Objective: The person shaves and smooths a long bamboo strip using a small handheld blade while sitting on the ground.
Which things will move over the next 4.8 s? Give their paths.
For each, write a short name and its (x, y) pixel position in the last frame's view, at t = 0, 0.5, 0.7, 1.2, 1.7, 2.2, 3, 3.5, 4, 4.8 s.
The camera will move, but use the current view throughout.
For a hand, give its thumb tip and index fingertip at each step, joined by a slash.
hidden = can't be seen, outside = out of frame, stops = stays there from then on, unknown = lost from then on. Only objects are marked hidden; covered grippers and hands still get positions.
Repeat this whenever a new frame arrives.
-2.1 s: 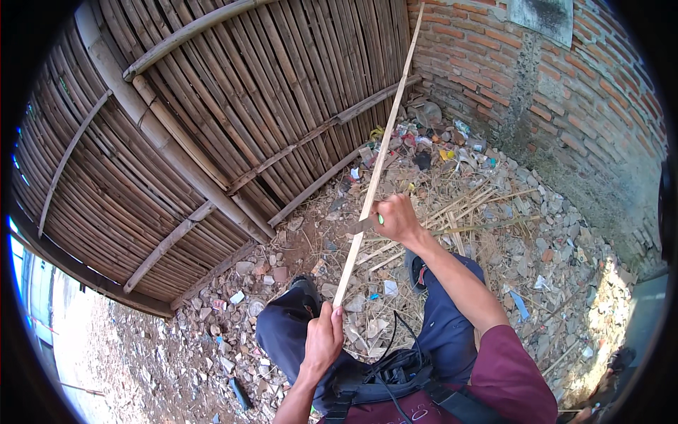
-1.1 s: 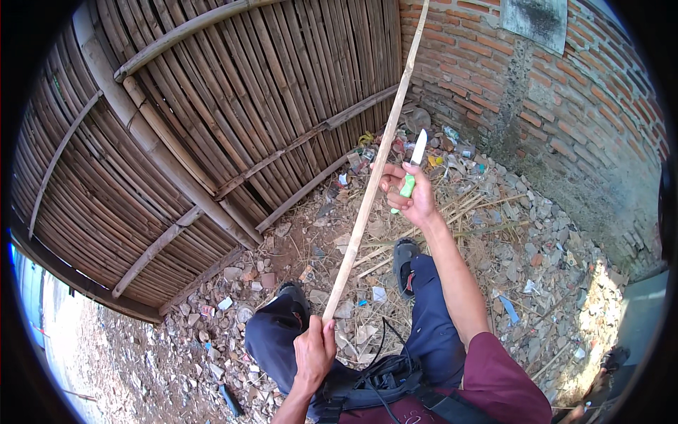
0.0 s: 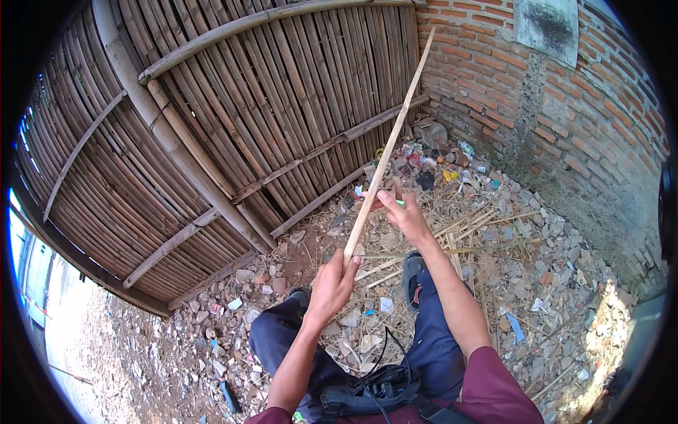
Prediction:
long pale bamboo strip: (383, 161) (389, 149) (389, 150) (387, 148) (393, 164) (370, 143) (387, 152) (398, 167) (398, 168) (390, 166)
small knife with green handle: (399, 197) (369, 226) (367, 230) (361, 232) (395, 195) (364, 236) (371, 224) (401, 189) (391, 205) (375, 216)
left hand: (359, 257)/(347, 262) (355, 252)/(350, 270) (358, 254)/(353, 270) (354, 258)/(347, 263) (355, 278)/(346, 282) (348, 261)/(337, 268) (356, 274)/(343, 277) (360, 293)/(347, 296) (359, 296)/(345, 300) (351, 287)/(349, 298)
right hand: (379, 197)/(368, 196) (374, 220)/(372, 220) (369, 224)/(370, 222) (366, 224)/(369, 223) (394, 189)/(393, 193) (371, 226)/(372, 225) (374, 212)/(372, 215) (398, 187)/(392, 187) (388, 198)/(389, 201) (380, 210)/(379, 212)

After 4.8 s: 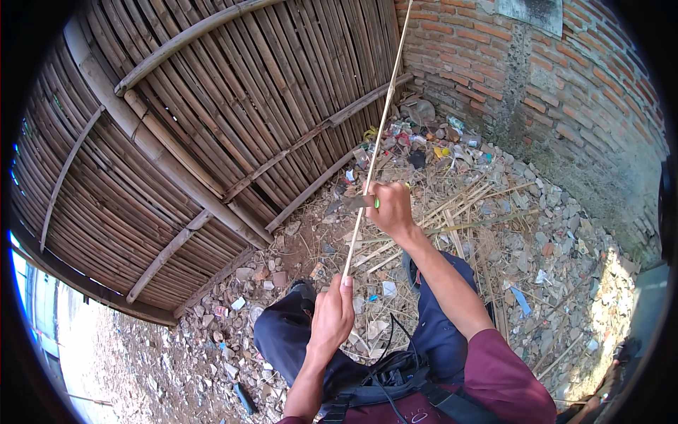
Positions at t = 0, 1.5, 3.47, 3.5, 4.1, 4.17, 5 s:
long pale bamboo strip: (377, 148) (374, 178) (372, 192) (374, 194) (390, 190) (391, 189) (408, 187)
small knife with green handle: (367, 201) (390, 160) (372, 270) (370, 273) (358, 296) (358, 295) (376, 303)
left hand: (349, 279)/(348, 290) (330, 323)/(326, 332) (339, 312)/(336, 308) (341, 312)/(338, 306) (352, 305)/(358, 304) (353, 304)/(358, 307) (360, 315)/(361, 310)
right hand: (372, 195)/(370, 197) (389, 161)/(387, 170) (382, 277)/(384, 266) (378, 283)/(381, 270) (370, 309)/(368, 300) (371, 308)/(369, 300) (382, 307)/(380, 285)

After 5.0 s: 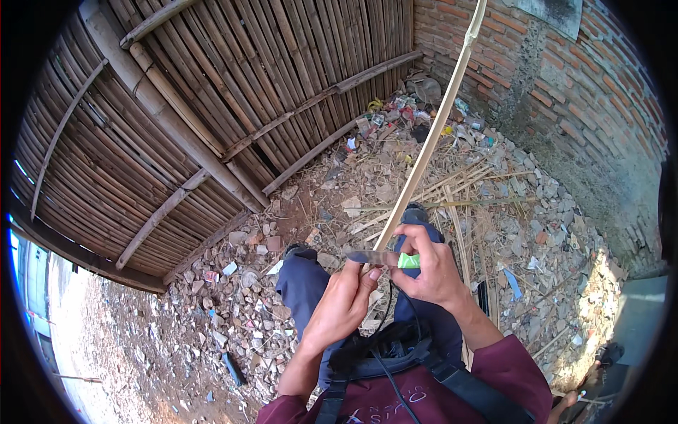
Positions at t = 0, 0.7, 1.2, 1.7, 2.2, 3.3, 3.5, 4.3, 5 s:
long pale bamboo strip: (430, 143) (449, 139) (453, 137) (458, 131) (465, 149) (447, 141) (446, 140) (435, 145) (429, 155)
small knife with green handle: (391, 259) (400, 258) (404, 251) (406, 248) (465, 184) (406, 249) (403, 246) (448, 194) (424, 200)
left hand: (375, 271)/(374, 267) (394, 272)/(389, 266) (399, 267)/(392, 269) (397, 270)/(390, 264) (390, 290)/(381, 289) (389, 278)/(383, 285) (389, 277)/(384, 287) (375, 287)/(374, 299) (377, 262)/(367, 254)
right hand: (396, 264)/(397, 239) (394, 248)/(404, 243) (395, 238)/(409, 236) (408, 230)/(414, 233) (452, 188)/(452, 181) (406, 240)/(408, 237) (406, 234)/(409, 231) (443, 191)/(438, 181) (401, 210)/(389, 212)

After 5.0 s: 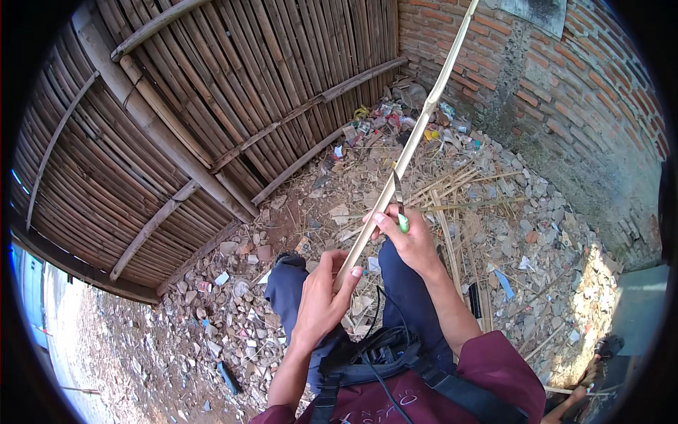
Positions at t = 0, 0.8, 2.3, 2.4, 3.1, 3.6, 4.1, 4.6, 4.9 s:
long pale bamboo strip: (404, 161) (413, 166) (439, 154) (441, 154) (421, 149) (404, 146) (409, 146) (447, 167) (420, 150)
small knife with green handle: (400, 206) (434, 192) (413, 231) (414, 233) (402, 222) (392, 218) (388, 227) (466, 145) (416, 192)
left hand: (356, 268)/(347, 261) (358, 275)/(346, 259) (373, 277)/(379, 286) (374, 279)/(380, 290) (360, 277)/(368, 292) (352, 272)/(360, 286) (353, 275)/(360, 290) (375, 290)/(377, 306) (361, 280)/(364, 297)
right hand: (378, 216)/(366, 218) (394, 204)/(389, 197) (414, 219)/(414, 217) (414, 218)/(416, 219) (408, 206)/(411, 199) (389, 220)/(386, 218) (392, 206)/(395, 205) (460, 138)/(455, 151) (416, 195)/(409, 197)

